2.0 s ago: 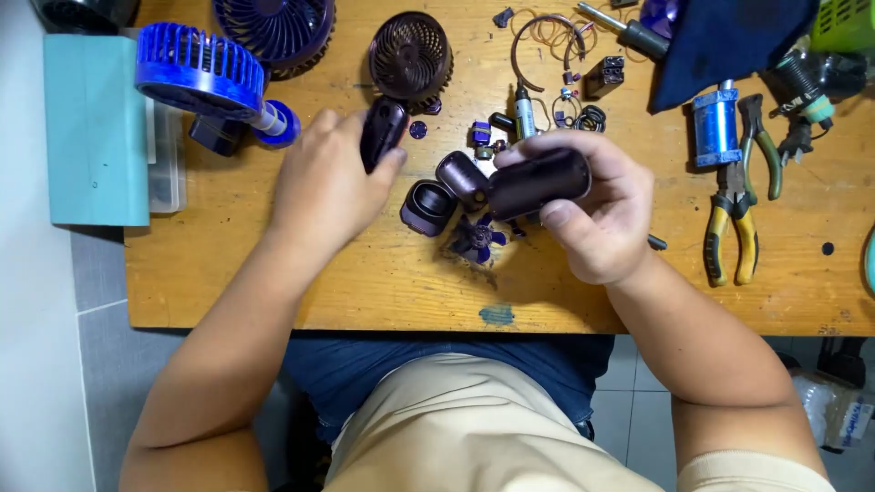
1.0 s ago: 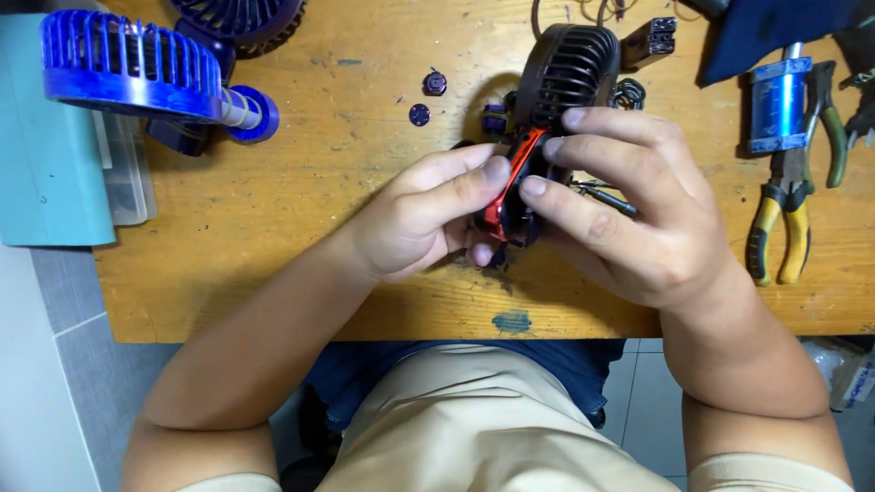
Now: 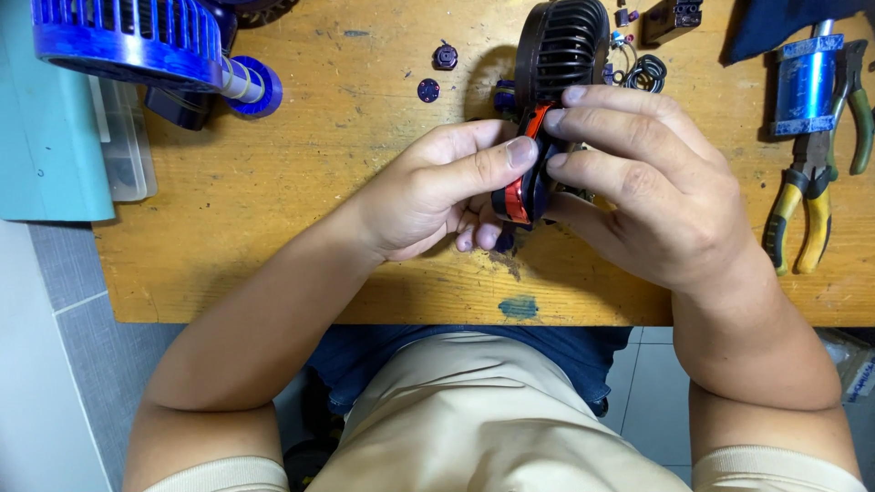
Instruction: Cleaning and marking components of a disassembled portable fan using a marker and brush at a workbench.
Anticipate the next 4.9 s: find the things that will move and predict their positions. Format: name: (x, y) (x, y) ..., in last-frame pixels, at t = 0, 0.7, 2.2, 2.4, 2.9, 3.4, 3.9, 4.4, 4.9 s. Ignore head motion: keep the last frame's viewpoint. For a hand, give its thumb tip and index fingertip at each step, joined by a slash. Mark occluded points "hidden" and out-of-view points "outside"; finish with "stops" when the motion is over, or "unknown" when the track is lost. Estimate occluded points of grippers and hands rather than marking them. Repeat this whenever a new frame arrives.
black handheld fan with red trim: (550, 98) (520, 61) (571, 96) (474, 42) (468, 45) (485, 47) (476, 24) (485, 40) (492, 45)
dark fan handle cover: (540, 178) (525, 119) (517, 181) (460, 125) (468, 131) (473, 137) (475, 135) (464, 156) (476, 158)
black brush with purple bristles: hidden hidden hidden (630, 111) (617, 103) (607, 97) (599, 92) (636, 146) (567, 246)
left hand: (527, 149)/(536, 167) (501, 134)/(538, 115) (549, 198)/(561, 134) (509, 141)/(518, 160) (507, 151)/(514, 119) (514, 138)/(520, 136) (467, 89)/(510, 70) (482, 110)/(521, 81) (489, 111)/(526, 94)
right hand: (550, 190)/(557, 159) (547, 181)/(528, 143) (553, 174)/(567, 128) (817, 42)/(783, 15) (601, 123)/(581, 72) (593, 117)/(594, 83) (640, 141)/(626, 83) (576, 162)/(596, 131) (528, 252)/(520, 232)

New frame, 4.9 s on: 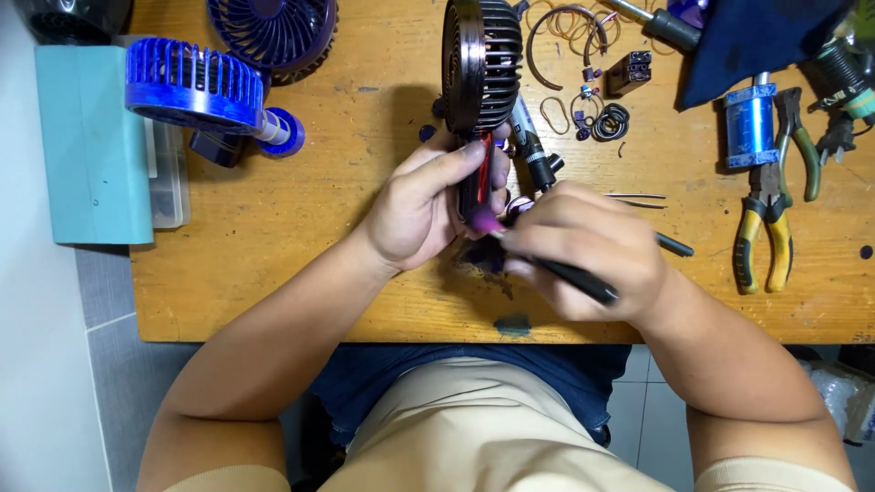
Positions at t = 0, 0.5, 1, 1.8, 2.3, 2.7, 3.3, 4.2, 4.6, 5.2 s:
dark fan handle cover: (468, 189) (457, 209) hidden hidden hidden hidden hidden hidden hidden hidden
black brush with purple bristles: (547, 260) (576, 210) (524, 241) (526, 258) (559, 219) (553, 234) (541, 241) (553, 236) (562, 220) (538, 257)
left hand: (477, 149)/(509, 136) (477, 159)/(498, 135) (453, 139)/(488, 162) (452, 133)/(481, 131) (476, 164)/(494, 122) (482, 180)/(493, 149) (482, 165)/(488, 148) (471, 151)/(484, 148) (475, 141)/(506, 154) (459, 130)/(508, 170)
right hand: (512, 262)/(505, 246) (558, 216)/(554, 188) (511, 264)/(485, 227) (513, 281)/(490, 244) (537, 238)/(524, 200) (530, 257)/(518, 210) (525, 264)/(501, 224) (540, 264)/(513, 224) (547, 245)/(526, 196) (524, 279)/(493, 241)

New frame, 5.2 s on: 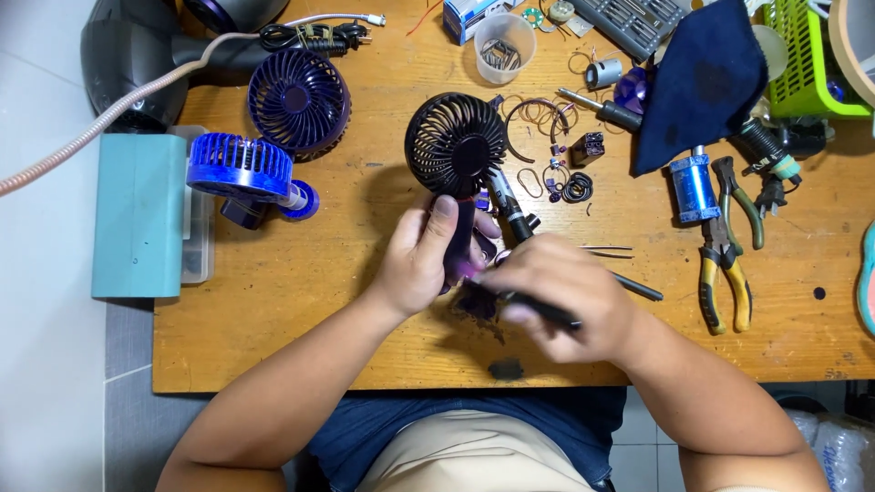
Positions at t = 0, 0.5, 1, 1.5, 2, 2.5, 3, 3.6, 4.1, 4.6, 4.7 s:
black handheld fan with red trim: (455, 167) (457, 166) (458, 164) (463, 169) (463, 168) (465, 169) (469, 170) (482, 177) (480, 172) (449, 167) (443, 166)
black brush with purple bristles: (520, 298) (513, 282) (519, 292) (515, 275) (514, 293) (531, 268) (519, 295) (502, 293) (557, 267) (504, 286) (537, 273)
left hand: (450, 196)/(493, 227) (447, 192)/(477, 223) (441, 186)/(483, 226) (446, 194)/(474, 227) (441, 191)/(477, 230) (434, 186)/(467, 228) (438, 193)/(469, 232) (451, 201)/(489, 235) (448, 207)/(490, 218) (446, 207)/(473, 184) (451, 209)/(473, 197)
right hand: (507, 314)/(481, 285) (495, 299)/(478, 269) (510, 311)/(482, 279) (503, 291)/(483, 263) (505, 310)/(482, 284) (522, 289)/(500, 255) (509, 313)/(484, 288) (490, 305)/(474, 279) (542, 291)/(527, 252) (492, 302)/(478, 273) (527, 290)/(506, 258)

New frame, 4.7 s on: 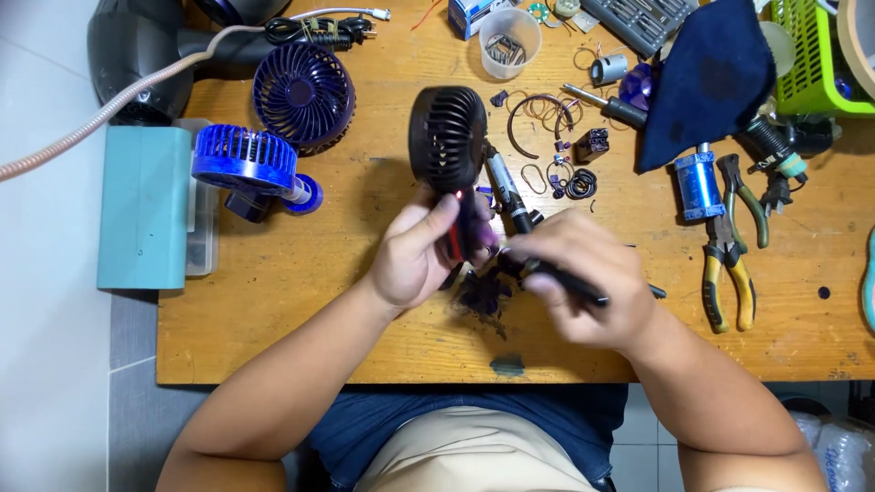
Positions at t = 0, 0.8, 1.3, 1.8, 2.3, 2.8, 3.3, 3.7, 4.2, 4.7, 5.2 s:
black handheld fan with red trim: (448, 161) (465, 176) (465, 176) (461, 171) (462, 172) (468, 172) stops
black brush with purple bristles: (541, 269) (513, 285) (536, 281) (517, 281) (523, 287) (541, 267) (508, 293) (517, 292) (545, 273) (516, 287) (505, 292)
left hand: (455, 205)/(478, 193) (460, 218)/(481, 210) (467, 217)/(481, 206) (464, 211)/(476, 198) (468, 212)/(481, 195) (471, 212)/(486, 208) (469, 207)/(488, 212) (470, 210)/(488, 214) (470, 213)/(487, 215) (471, 214)/(485, 209) (469, 210)/(485, 207)
right hand: (531, 286)/(510, 254) (497, 299)/(481, 270) (520, 301)/(494, 264) (505, 299)/(487, 268) (512, 303)/(489, 274) (527, 283)/(508, 249) (497, 306)/(482, 282) (507, 304)/(484, 276) (531, 291)/(512, 256) (503, 300)/(487, 275) (495, 305)/(480, 281)

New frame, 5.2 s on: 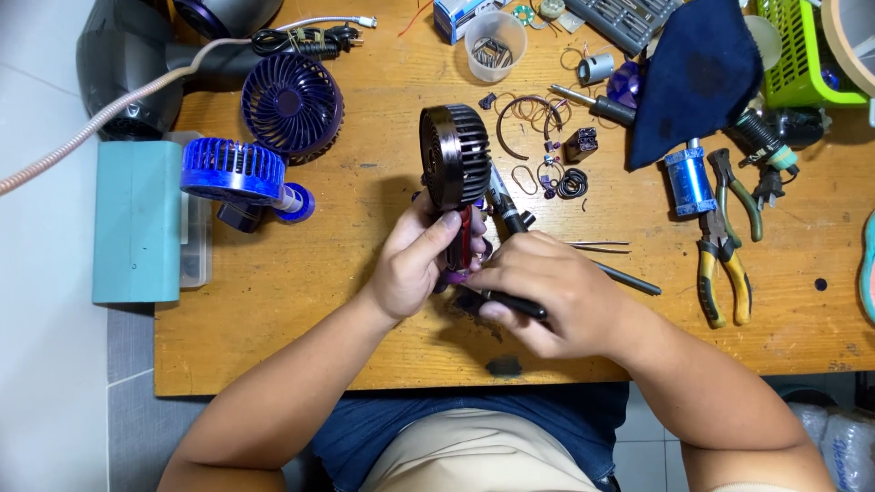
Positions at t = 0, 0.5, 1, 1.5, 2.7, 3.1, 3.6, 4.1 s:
black handheld fan with red trim: (457, 175) (456, 172) (455, 173) (460, 178) (466, 182) (436, 174) (442, 175) (409, 173)
black brush with purple bristles: (494, 295) (523, 287) (510, 288) (511, 302) (515, 288) (490, 303) (534, 270) (500, 282)
left hand: (458, 214)/(474, 210) (458, 217)/(473, 207) (457, 224)/(471, 213) (457, 224)/(479, 215) (467, 232)/(484, 193) (446, 200)/(480, 238) (443, 204)/(487, 214) (446, 242)/(451, 211)
right hand: (484, 308)/(469, 285) (508, 305)/(486, 275) (499, 302)/(478, 270) (504, 321)/(482, 293) (500, 298)/(484, 265) (476, 319)/(461, 287) (520, 290)/(501, 255) (492, 308)/(491, 234)

